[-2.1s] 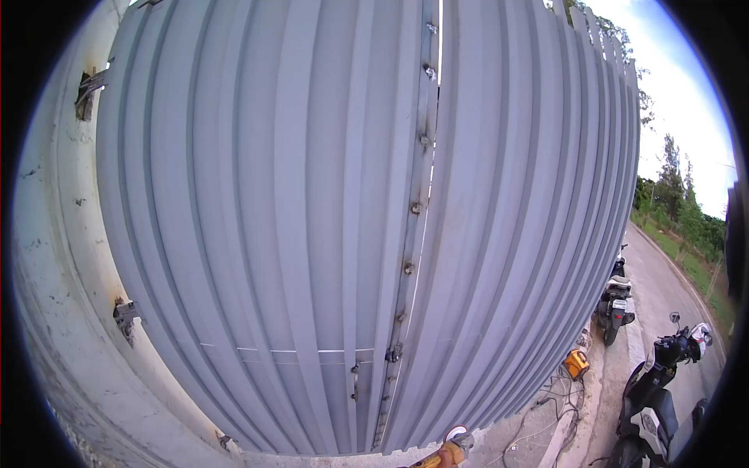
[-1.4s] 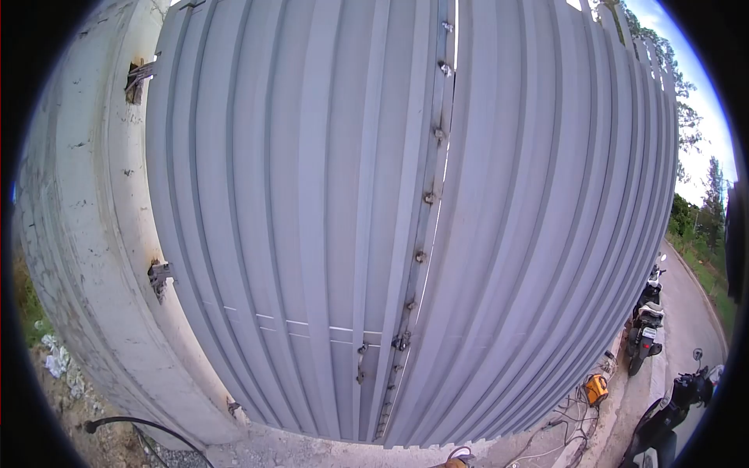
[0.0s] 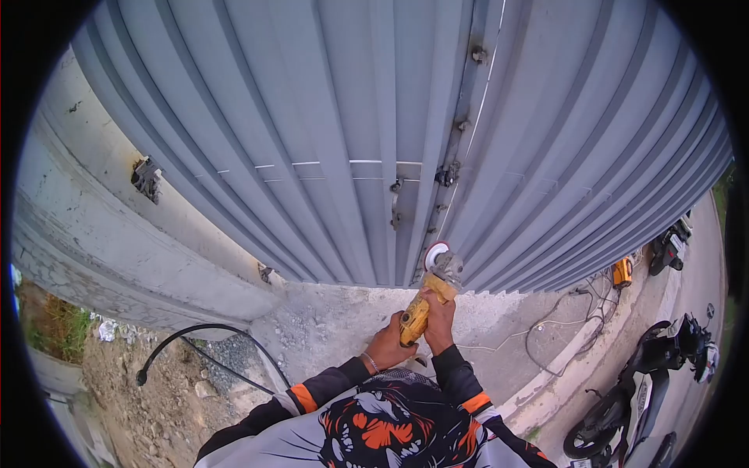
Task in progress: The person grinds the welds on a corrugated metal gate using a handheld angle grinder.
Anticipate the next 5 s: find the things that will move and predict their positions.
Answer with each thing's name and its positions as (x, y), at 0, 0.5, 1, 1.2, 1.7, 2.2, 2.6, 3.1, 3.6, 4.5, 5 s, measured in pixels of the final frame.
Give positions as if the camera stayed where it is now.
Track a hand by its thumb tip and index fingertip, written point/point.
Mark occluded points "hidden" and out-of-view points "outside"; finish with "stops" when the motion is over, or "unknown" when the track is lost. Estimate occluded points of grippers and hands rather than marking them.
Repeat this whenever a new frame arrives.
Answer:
yellow angle grinder: (429, 297) (412, 289) (426, 282) (428, 273) (431, 265) (436, 270) (436, 251) (435, 249) (431, 260) (416, 252) (433, 289)
left hand: (417, 345)/(404, 312) (410, 339)/(387, 308) (441, 327)/(407, 300) (445, 320)/(409, 295) (452, 311)/(413, 287) (457, 324)/(415, 295) (458, 312)/(411, 279) (457, 312)/(410, 278) (455, 319)/(410, 285) (426, 316)/(394, 268) (435, 317)/(446, 293)
right hand: (424, 291)/(427, 284) (411, 283)/(405, 281) (423, 268)/(410, 271) (425, 260)/(412, 264) (427, 249)/(413, 256) (433, 253)/(420, 255) (436, 232)/(419, 233) (435, 229)/(417, 232) (428, 241)/(413, 242) (396, 255)/(403, 243) (413, 289)/(431, 279)

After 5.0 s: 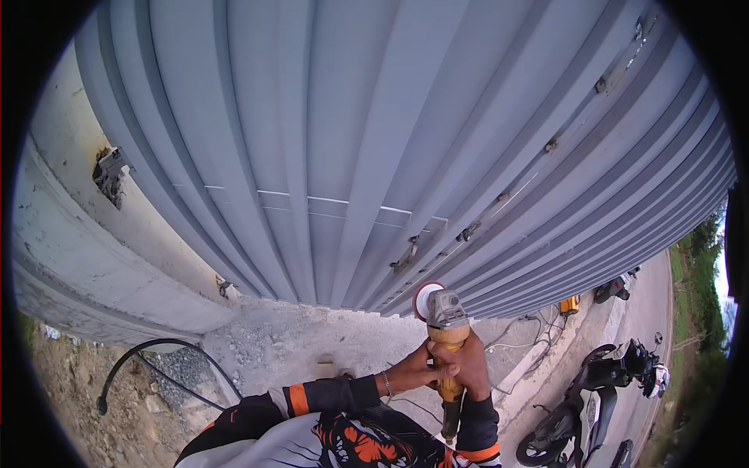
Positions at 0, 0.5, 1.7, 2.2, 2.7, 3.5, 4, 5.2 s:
yellow angle grinder: (448, 342) (450, 320) (434, 297) (416, 297) (386, 289) (381, 316) (362, 302) (373, 294)
left hand: (456, 369)/(454, 342) (459, 332)/(463, 316) (445, 284)/(457, 308) (412, 304)/(439, 313) (379, 286)/(420, 311) (344, 358)/(388, 318) (347, 345)/(345, 299) (351, 335)/(350, 288)
right hand: (433, 344)/(444, 331) (431, 311)/(449, 293) (416, 272)/(427, 287) (398, 294)/(433, 288) (380, 302)/(405, 295) (355, 307)/(393, 304) (347, 301)/(363, 292) (371, 294)/(369, 282)

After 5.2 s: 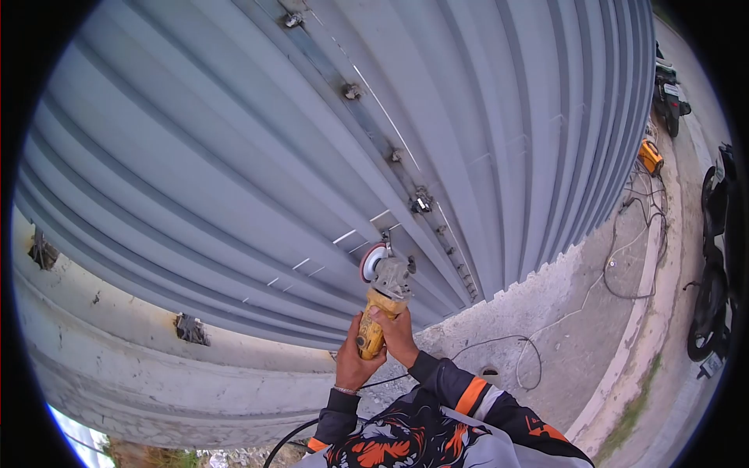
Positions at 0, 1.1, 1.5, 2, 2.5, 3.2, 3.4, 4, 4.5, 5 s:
yellow angle grinder: (380, 307) (381, 307) (382, 319) (382, 308) (382, 310) (436, 311) (438, 300) (412, 279) (449, 327) (415, 336)
left hand: (385, 348)/(357, 313) (383, 350)/(355, 313) (388, 361)/(359, 327) (388, 352)/(359, 315) (389, 356)/(358, 319) (454, 360)/(430, 314) (440, 330)/(460, 296) (412, 296)/(449, 267) (464, 366)/(437, 316) (429, 372)/(398, 344)
right hand: (371, 309)/(371, 299) (375, 304)/(371, 297) (373, 317)/(372, 309) (371, 307)/(373, 298) (372, 308)/(373, 300) (412, 316)/(430, 290) (424, 316)/(443, 283) (413, 295)/(422, 257) (433, 336)/(444, 312) (405, 343)/(408, 331)

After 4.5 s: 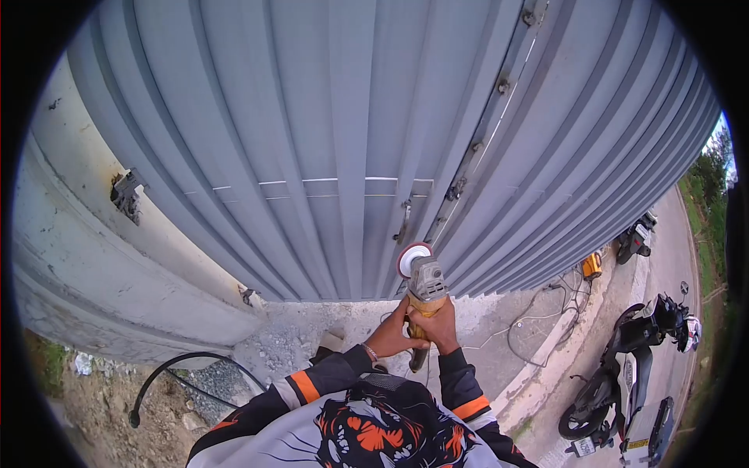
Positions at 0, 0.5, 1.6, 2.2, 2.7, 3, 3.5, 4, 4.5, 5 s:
yellow angle grinder: (425, 305) (374, 304) (372, 285) (379, 287) (384, 285) (384, 301) (378, 285) stops
left hand: (430, 345)/(412, 292) (377, 342)/(354, 305) (356, 316)/(353, 279) (369, 320)/(360, 282) (374, 323)/(364, 285) (375, 336)/(367, 299) (370, 320)/(358, 283) (360, 309)/(357, 273) (351, 309)/(353, 276) (353, 311)/(351, 278)
right hand: (409, 308)/(422, 291) (363, 306)/(367, 296) (369, 288)/(369, 276) (377, 285)/(374, 274) (377, 285)/(376, 276) (380, 299)/(379, 289) (366, 284)/(377, 277) (359, 272)/(371, 268) stops

